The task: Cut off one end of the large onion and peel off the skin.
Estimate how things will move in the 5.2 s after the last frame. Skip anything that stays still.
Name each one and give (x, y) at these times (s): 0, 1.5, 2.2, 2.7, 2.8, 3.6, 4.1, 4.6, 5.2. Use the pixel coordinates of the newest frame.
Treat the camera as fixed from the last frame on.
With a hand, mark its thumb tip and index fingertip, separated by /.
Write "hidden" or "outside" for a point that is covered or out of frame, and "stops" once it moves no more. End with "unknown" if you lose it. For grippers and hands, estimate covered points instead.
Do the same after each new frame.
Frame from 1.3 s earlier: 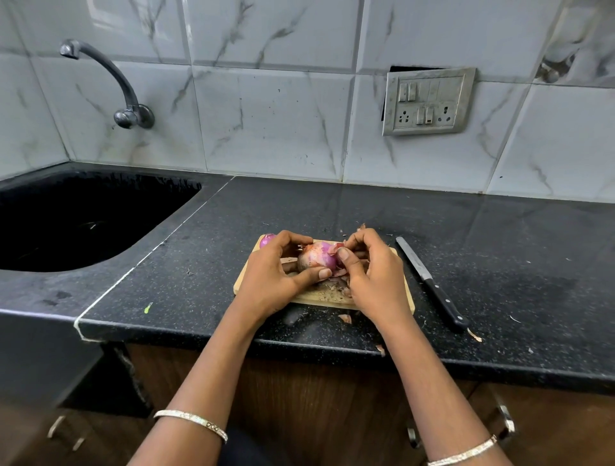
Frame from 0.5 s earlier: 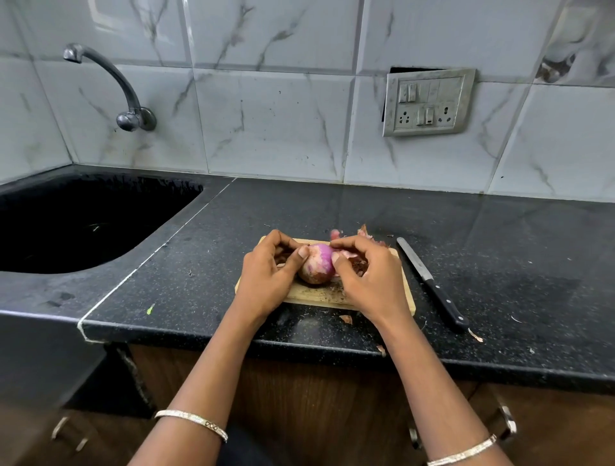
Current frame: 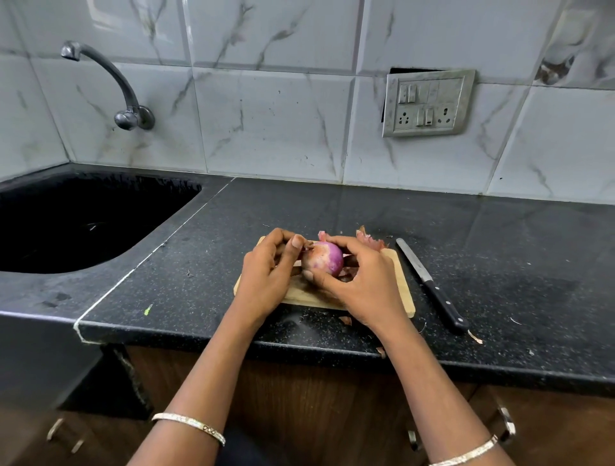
large red onion: (323, 259) (311, 261) (310, 261) (309, 261) (309, 261) (317, 266) (312, 259) stops
left hand: (299, 238)/(304, 245) (331, 274)/(305, 244) (330, 275)/(304, 246) (333, 276)/(304, 246) (332, 277)/(305, 246) (319, 262)/(319, 246) (322, 268)/(306, 244) (325, 277)/(305, 249) (326, 276)/(315, 241)
right hand: (304, 272)/(322, 239) (331, 249)/(330, 255) (324, 255)/(325, 249) (332, 252)/(332, 256) (333, 253)/(331, 256) (332, 249)/(330, 252) (354, 243)/(344, 236) (328, 251)/(329, 252) (333, 258)/(327, 257)

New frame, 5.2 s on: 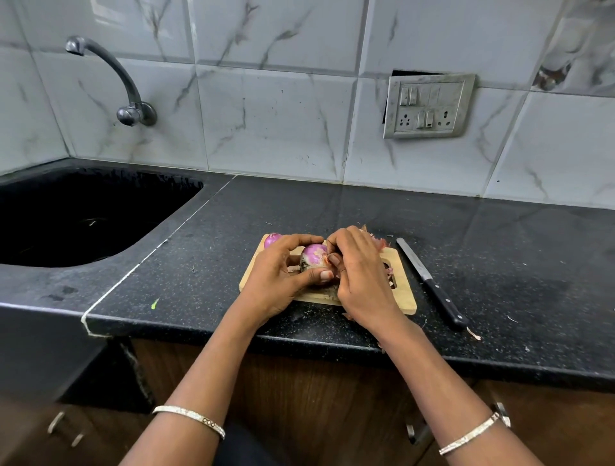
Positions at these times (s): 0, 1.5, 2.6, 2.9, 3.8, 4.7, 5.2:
left hand: (329, 274)/(319, 240) (326, 257)/(304, 243) (330, 274)/(306, 241) (333, 278)/(319, 230) (329, 278)/(319, 237) (320, 282)/(314, 228) (328, 279)/(319, 240)
right hand: (337, 256)/(331, 255) (325, 253)/(326, 244) (333, 254)/(330, 238) (341, 256)/(334, 240) (331, 255)/(331, 256) (351, 245)/(353, 247) (321, 250)/(324, 241)

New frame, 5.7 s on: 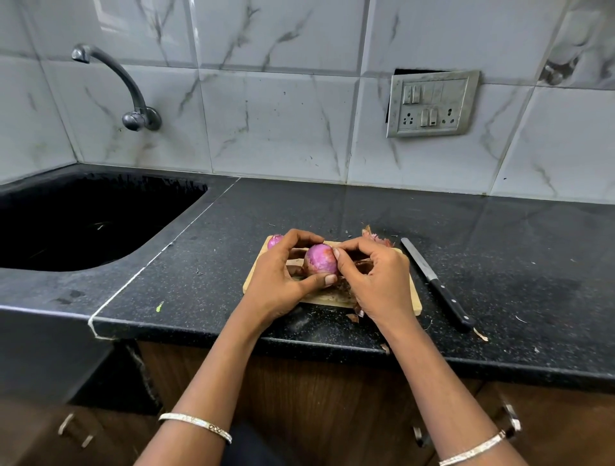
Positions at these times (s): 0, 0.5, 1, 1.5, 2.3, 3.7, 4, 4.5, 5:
right hand: (339, 250)/(335, 248) (320, 263)/(335, 251) (334, 250)/(341, 256) (329, 257)/(328, 249) (326, 253)/(334, 250) (339, 252)/(339, 251) (342, 253)/(339, 248) (334, 253)/(333, 248) (340, 252)/(337, 249)

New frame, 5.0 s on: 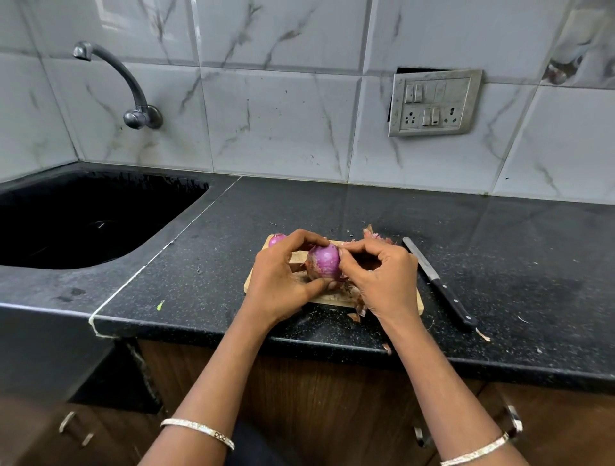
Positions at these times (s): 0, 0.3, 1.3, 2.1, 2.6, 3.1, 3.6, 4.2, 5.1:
left hand: (336, 282)/(324, 244) (331, 278)/(324, 240) (332, 263)/(319, 231) (329, 278)/(318, 234) (333, 277)/(318, 234) stops
right hand: (342, 251)/(339, 248) (359, 250)/(357, 245) (335, 250)/(332, 241) (327, 257)/(328, 242) (341, 252)/(341, 247) (335, 254)/(338, 255) (353, 250)/(353, 245) (330, 256)/(336, 251) (339, 253)/(339, 252)

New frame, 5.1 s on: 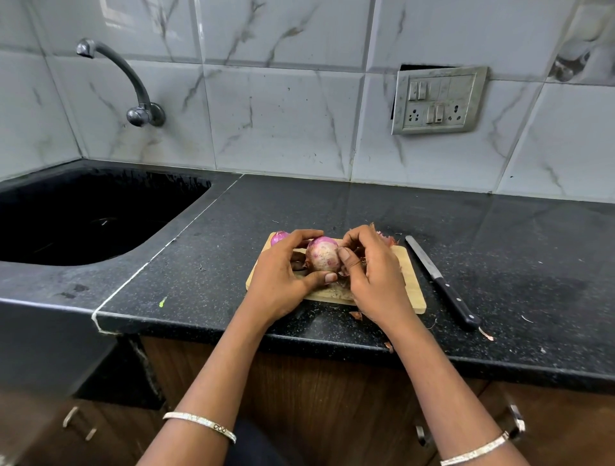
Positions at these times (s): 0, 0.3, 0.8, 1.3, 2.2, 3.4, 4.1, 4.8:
right hand: (342, 251)/(341, 250) (332, 252)/(337, 245) (339, 248)/(345, 251) (350, 252)/(343, 247) (348, 250)/(343, 248) (341, 245)/(339, 243) (363, 249)/(359, 237) (346, 252)/(340, 242)

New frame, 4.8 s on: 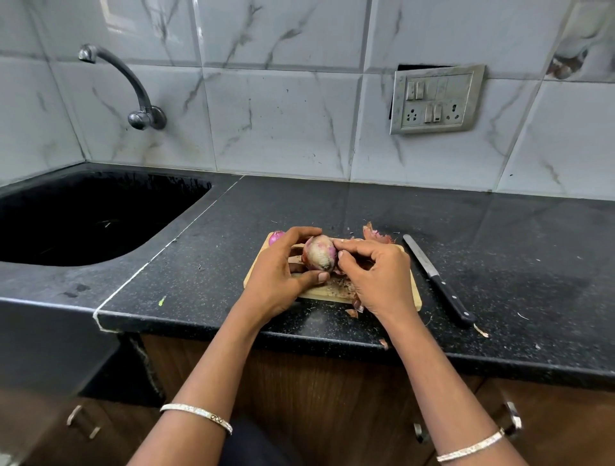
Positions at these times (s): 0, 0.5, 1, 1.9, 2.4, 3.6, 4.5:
large red onion: (320, 254) (322, 254) (323, 256) (308, 260) (307, 260) (323, 264) (314, 257)
left hand: (328, 276)/(321, 234) (330, 269)/(316, 235) (334, 275)/(320, 235) (322, 279)/(321, 233) (321, 279)/(321, 233) (330, 278)/(326, 245) (331, 277)/(311, 235)
right hand: (342, 250)/(336, 241) (339, 248)/(337, 240) (337, 250)/(339, 244) (328, 254)/(327, 245) (324, 255)/(326, 250) (338, 251)/(333, 252) (330, 260)/(333, 255)

